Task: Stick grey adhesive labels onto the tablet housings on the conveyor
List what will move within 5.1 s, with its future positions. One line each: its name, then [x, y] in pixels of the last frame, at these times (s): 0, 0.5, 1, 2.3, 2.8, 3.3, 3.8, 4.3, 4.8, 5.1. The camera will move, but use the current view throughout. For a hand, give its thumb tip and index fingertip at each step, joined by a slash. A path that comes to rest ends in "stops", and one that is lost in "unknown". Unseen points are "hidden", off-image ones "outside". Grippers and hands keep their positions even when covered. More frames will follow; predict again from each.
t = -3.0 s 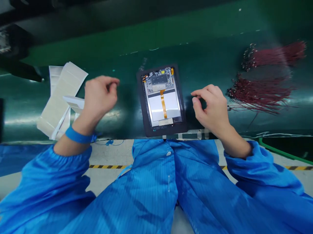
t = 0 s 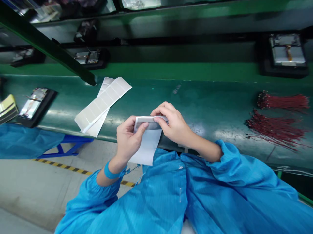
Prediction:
open tablet housing in black tray: [89, 58] [89, 58] [89, 58] hidden hidden [184, 100] [198, 120] [194, 115] [192, 113] [192, 113]
folded white backing sheet with grey labels: [148, 135] [148, 135] [149, 136] hidden hidden [123, 109] [123, 109] [123, 109] hidden hidden
grey adhesive label: [148, 124] [148, 122] [147, 121] hidden hidden outside [251, 108] [212, 138] [205, 138] [204, 138]
right hand: [156, 117]/[152, 119] [156, 117]/[153, 119] [156, 117]/[152, 119] [186, 108]/[187, 107] [184, 107]/[186, 106] [287, 90]/[309, 75] [225, 130]/[243, 114] [215, 135]/[219, 137] [208, 137]/[212, 139] [210, 137]/[212, 139]

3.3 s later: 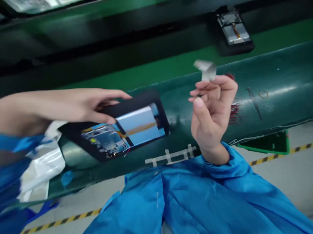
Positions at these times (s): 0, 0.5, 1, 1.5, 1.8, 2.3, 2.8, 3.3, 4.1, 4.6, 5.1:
open tablet housing in black tray: [120, 130] [154, 137] [149, 132] [148, 127] stops
grey adhesive label: [206, 69] [191, 106] [171, 145] [167, 146] [166, 147] [166, 147] [166, 147] [166, 148] [165, 147] stops
left hand: [132, 122]/[135, 106] [147, 132]/[149, 118] [150, 152]/[135, 133] [158, 155]/[164, 153] [159, 153]/[162, 154] [159, 153]/[161, 154] [159, 152]/[161, 153] [153, 155]/[157, 154] [159, 156]/[167, 148] [159, 157]/[166, 147] [157, 158]/[167, 149]
right hand: [195, 101]/[206, 83] [178, 137]/[189, 114] [169, 147]/[175, 146] [168, 147]/[171, 148] [170, 146]/[171, 147] [172, 145]/[171, 148] [172, 145]/[170, 147] [171, 144]/[170, 147] [171, 144]/[171, 146] [178, 147]/[167, 144] [180, 146]/[169, 145]

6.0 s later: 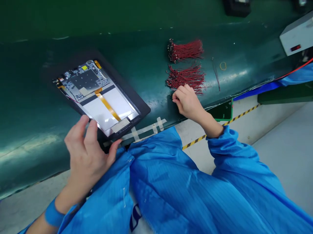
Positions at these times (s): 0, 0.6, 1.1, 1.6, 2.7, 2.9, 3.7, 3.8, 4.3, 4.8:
thin red wire with small component: hidden [141, 94] [121, 115] [121, 120] [124, 120] [124, 120] [126, 121] [127, 122] [127, 123] hidden
left hand: [119, 140]/[91, 119] [139, 105]/[139, 92] [126, 116]/[126, 114] [114, 126]/[118, 120] [119, 131]/[122, 126] [118, 134]/[122, 128] [122, 134]/[130, 129] [122, 135]/[130, 129] [120, 135]/[128, 129] [40, 83]/[45, 80]
right hand: [176, 99]/[175, 101] [148, 98]/[143, 96] [131, 109]/[123, 99] [130, 116]/[131, 120] [131, 120]/[132, 123] [131, 121]/[132, 123] [132, 123]/[132, 124] [133, 125]/[133, 124] [134, 124]/[133, 124] [127, 95]/[124, 95]

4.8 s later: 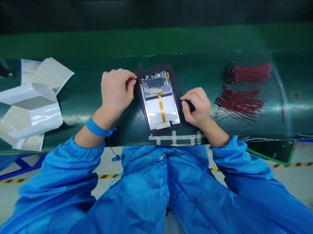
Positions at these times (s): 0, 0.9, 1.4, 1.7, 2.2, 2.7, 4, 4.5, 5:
open tablet housing in black tray: [158, 99] [158, 99] [158, 99] [158, 99] [158, 99] [158, 99] hidden [234, 7] [234, 7]
grey adhesive label: [163, 125] [163, 125] [163, 125] [163, 125] [163, 125] [163, 125] hidden [250, 20] [250, 20]
left hand: [132, 82]/[134, 81] [140, 79]/[137, 83] [141, 80]/[137, 80] [127, 78]/[125, 79] [105, 78]/[99, 76] [104, 80]/[103, 77] unknown
right hand: [185, 103]/[182, 102] [181, 106]/[178, 105] [181, 107]/[178, 105] [181, 107]/[178, 104] [181, 107]/[179, 105] [189, 99]/[185, 100] unknown

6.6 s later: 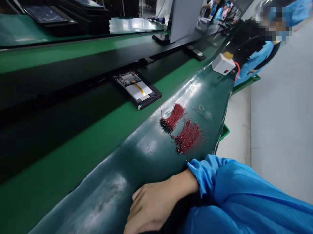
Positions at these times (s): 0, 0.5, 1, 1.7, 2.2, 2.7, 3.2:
thin red wire with small component: hidden hidden [203, 220] outside outside outside outside
right hand: outside outside [213, 230]/[198, 207] outside outside outside outside/[198, 232]

